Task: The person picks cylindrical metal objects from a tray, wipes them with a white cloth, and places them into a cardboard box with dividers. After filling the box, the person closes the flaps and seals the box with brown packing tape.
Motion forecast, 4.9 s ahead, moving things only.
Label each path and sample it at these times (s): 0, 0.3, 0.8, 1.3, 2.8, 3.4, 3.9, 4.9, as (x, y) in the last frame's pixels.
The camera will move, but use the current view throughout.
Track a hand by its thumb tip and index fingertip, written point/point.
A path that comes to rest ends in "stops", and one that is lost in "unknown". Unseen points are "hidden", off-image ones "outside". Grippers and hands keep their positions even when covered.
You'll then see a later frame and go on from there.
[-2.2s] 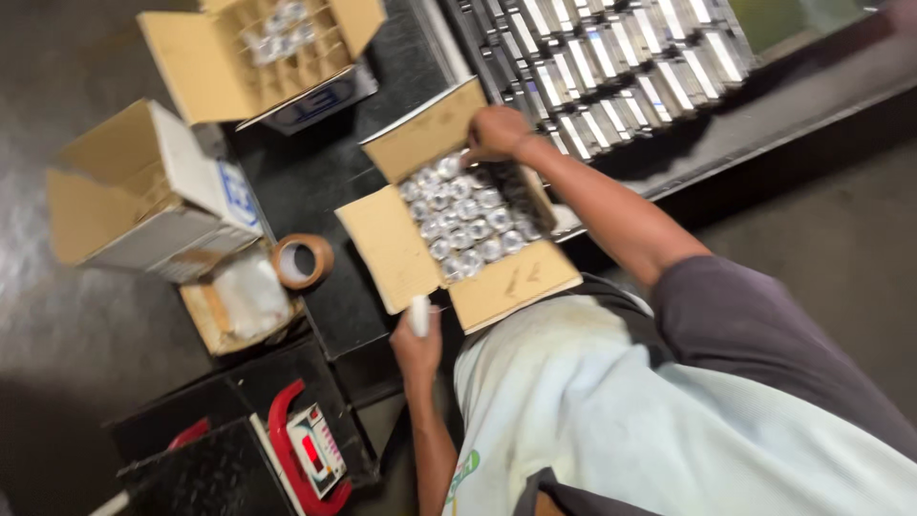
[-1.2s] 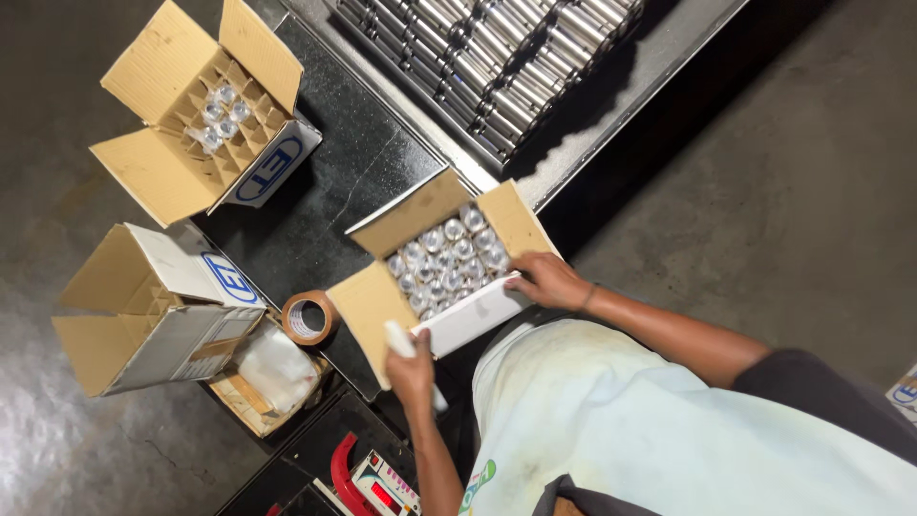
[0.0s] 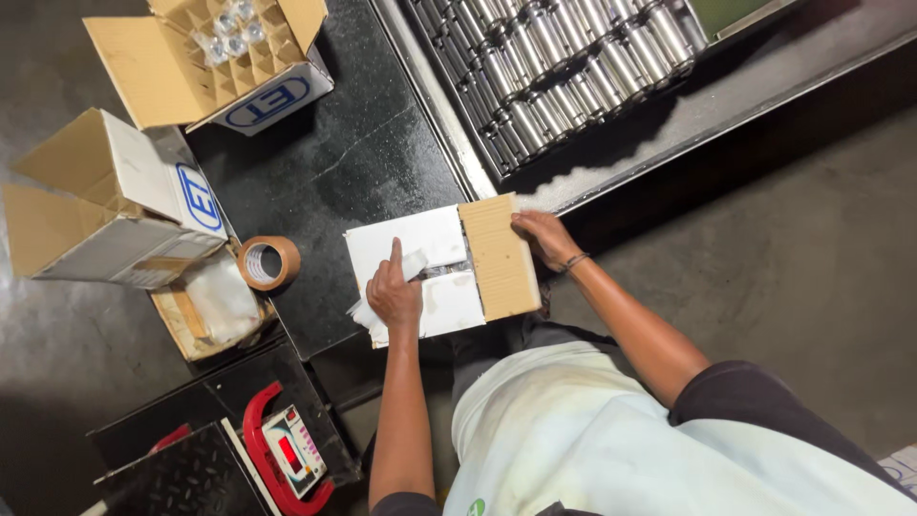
roll of brown packing tape: (268, 262) (268, 262) (268, 262) (268, 262) (364, 218) (433, 254) (443, 251) (437, 264)
white cloth: (394, 280) (385, 281) (391, 323) (435, 280) (392, 316) (402, 309) (417, 304) (406, 308)
left hand: (406, 278)/(397, 241) (406, 268)/(384, 243) (441, 297)/(425, 267) (442, 294)/(426, 256) (439, 275)/(424, 255) (430, 278)/(429, 261) (450, 277)/(413, 270) (438, 282)/(438, 270)
right hand: (504, 227)/(515, 205) (451, 310)/(431, 247) (307, 320)/(286, 303) (320, 314)/(303, 302) (380, 237)/(375, 223) (442, 274)/(441, 228) (446, 218)/(439, 228) (445, 302)/(441, 281)

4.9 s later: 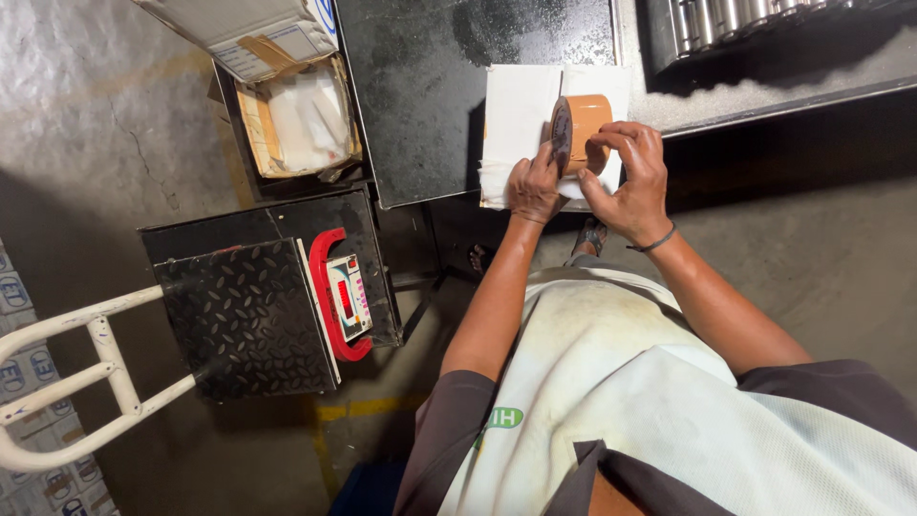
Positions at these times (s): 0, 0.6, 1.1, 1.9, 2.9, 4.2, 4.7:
white cloth: (510, 183) (508, 183) (508, 181) (507, 182) (533, 178) stops
left hand: (555, 164)/(560, 150) (557, 160)/(562, 159) (566, 168)/(579, 139) (564, 169)/(571, 143) (555, 157)/(557, 143) (565, 162)/(558, 136) (551, 157)/(552, 144)
right hand: (587, 172)/(595, 145) (580, 158)/(587, 122) (591, 139)/(582, 123) (609, 150)/(608, 148) (602, 168)/(614, 165) (591, 170)/(598, 148) (595, 161)/(598, 154)

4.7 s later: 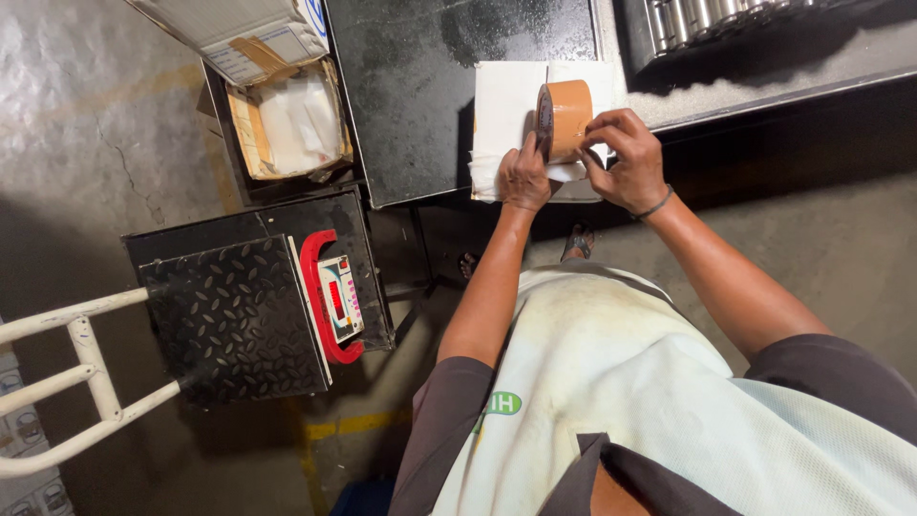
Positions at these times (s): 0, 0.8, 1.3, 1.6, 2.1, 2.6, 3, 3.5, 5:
roll of brown packing tape: (565, 120) (557, 116) (556, 117) (556, 118) (556, 117) (554, 117) (547, 105) (542, 115) (529, 121)
torn scrap of brown tape: hidden (532, 218) (593, 189) stops
left hand: (540, 152)/(541, 140) (541, 157)/(540, 135) (548, 151)/(541, 124) (556, 151)/(542, 123) (548, 153)/(541, 121) (571, 156)/(543, 119) (569, 163)/(540, 117) (573, 154)/(534, 137) (556, 154)/(518, 139)
right hand: (584, 150)/(587, 143) (552, 236)/(547, 231) (601, 171)/(605, 170) (605, 127)/(606, 118) (584, 121)/(580, 113) (578, 169)/(589, 133) (568, 115)/(564, 105) (530, 54)/(535, 45) (553, 0)/(556, 7)

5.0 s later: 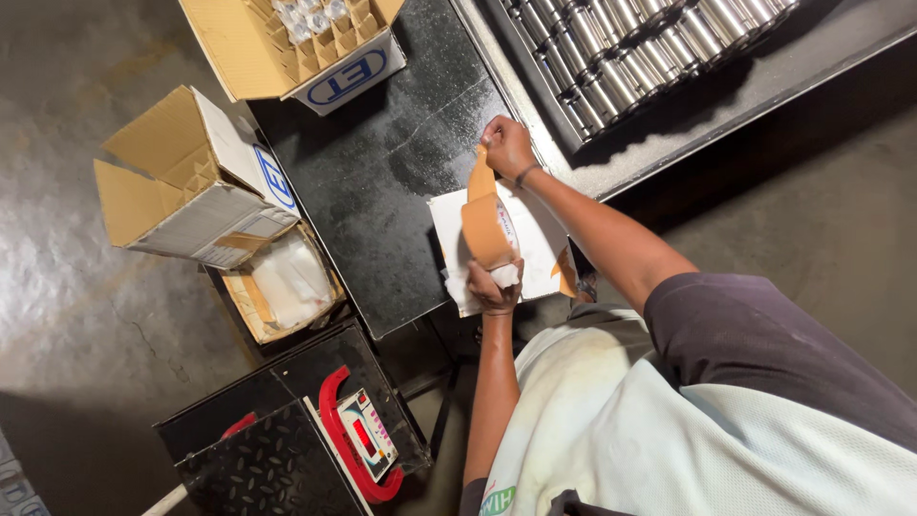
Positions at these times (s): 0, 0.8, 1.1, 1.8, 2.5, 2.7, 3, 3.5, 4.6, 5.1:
roll of brown packing tape: (489, 231) (492, 222) (486, 224) hidden hidden (511, 324) (502, 321) (392, 294) stops
white cloth: (490, 280) (497, 269) (492, 271) (496, 304) (500, 334) (481, 339) (451, 398) (457, 370) (466, 332) (462, 332)
left hand: (522, 254)/(485, 249) (524, 244)/(477, 243) (516, 245)/(471, 244) (520, 317)/(498, 319) (525, 318)/(521, 317) (493, 347)/(483, 336) (466, 395)/(457, 390) (461, 342)/(464, 341) (473, 327)/(475, 328) (475, 327)/(466, 324)
right hand: (477, 129)/(481, 134) (479, 190)/(487, 171) (485, 184)/(498, 168) (440, 206)/(453, 194) (499, 300)/(501, 308) (494, 303)/(497, 305) (483, 324)/(490, 313) (414, 322)/(399, 308) (608, 240)/(596, 250) (599, 292)/(598, 293)

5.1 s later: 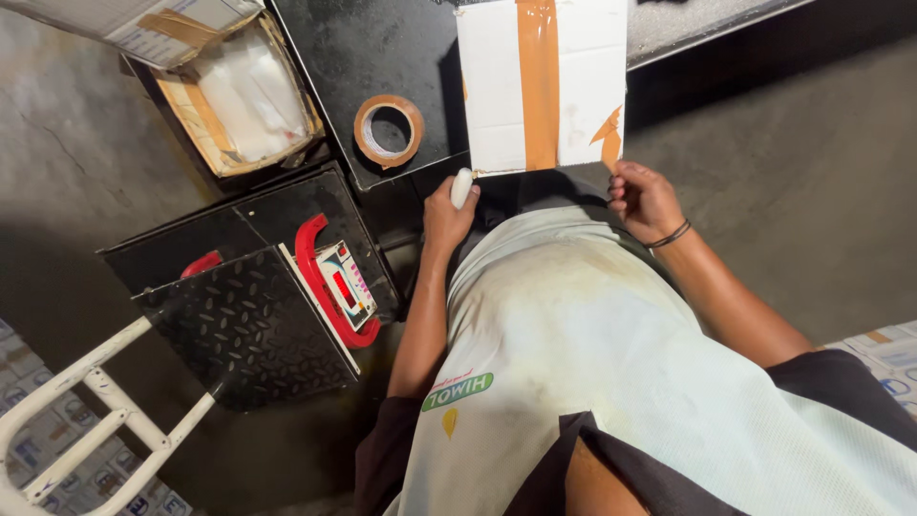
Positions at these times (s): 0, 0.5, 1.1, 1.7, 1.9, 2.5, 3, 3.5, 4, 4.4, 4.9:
small white cardboard box of metal cylinders: (543, 83) (543, 83) (542, 74) (537, 75) (532, 75) (536, 69) (527, 78) (533, 98) (477, 141) (312, 289) (264, 308)
white cloth: (460, 191) (517, 183) (537, 130) (530, 130) (526, 116) (523, 116) (476, 121) (482, 212) (454, 242) (373, 343) (398, 376)
torn scrap of brown tape: (612, 151) (581, 193) (561, 168) (550, 154) (542, 152) (540, 146) (539, 143) hidden hidden hidden hidden
left hand: (476, 187)/(465, 182) (547, 177)/(554, 186) (556, 150)/(550, 137) (556, 144)/(549, 123) (551, 134)/(536, 102) (536, 158)/(535, 109) (498, 117)/(483, 107) (462, 138)/(479, 139) (450, 226)/(461, 220) (363, 337)/(367, 322) (369, 373)/(372, 360)
right hand: (623, 167)/(622, 168) (584, 208)/(581, 210) (554, 183)/(554, 195) (537, 168)/(538, 174) (534, 164)/(538, 168) (523, 164)/(532, 164) (567, 171)/(574, 162) outside (447, 25)/(437, 43) (220, 228)/(232, 238) (223, 233)/(217, 229)

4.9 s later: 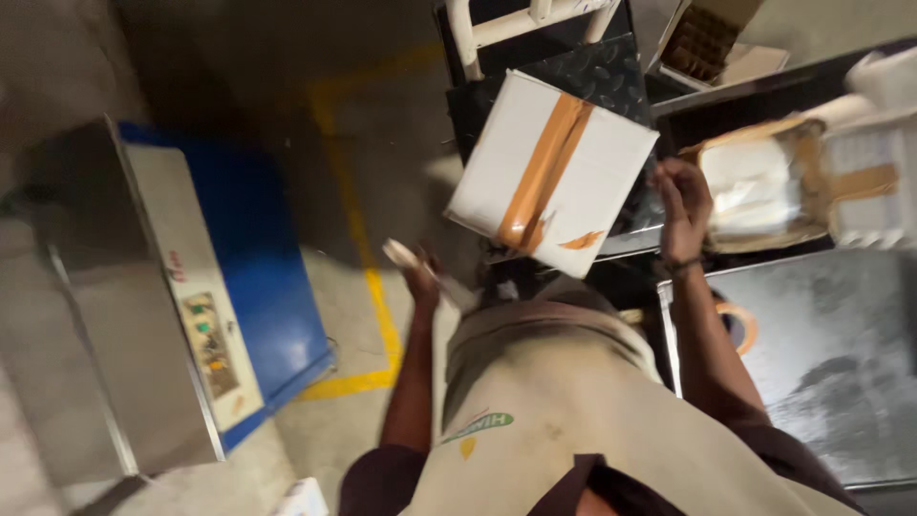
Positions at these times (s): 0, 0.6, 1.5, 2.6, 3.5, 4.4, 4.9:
small white cardboard box of metal cylinders: (552, 172) (588, 196) outside outside outside hidden hidden
white cloth: (415, 267) (488, 236) outside outside hidden outside outside
left hand: (424, 237)/(431, 235) (502, 230)/(505, 227) outside outside outside outside outside
right hand: (662, 176)/(664, 167) (631, 119)/(606, 124) outside outside outside outside outside

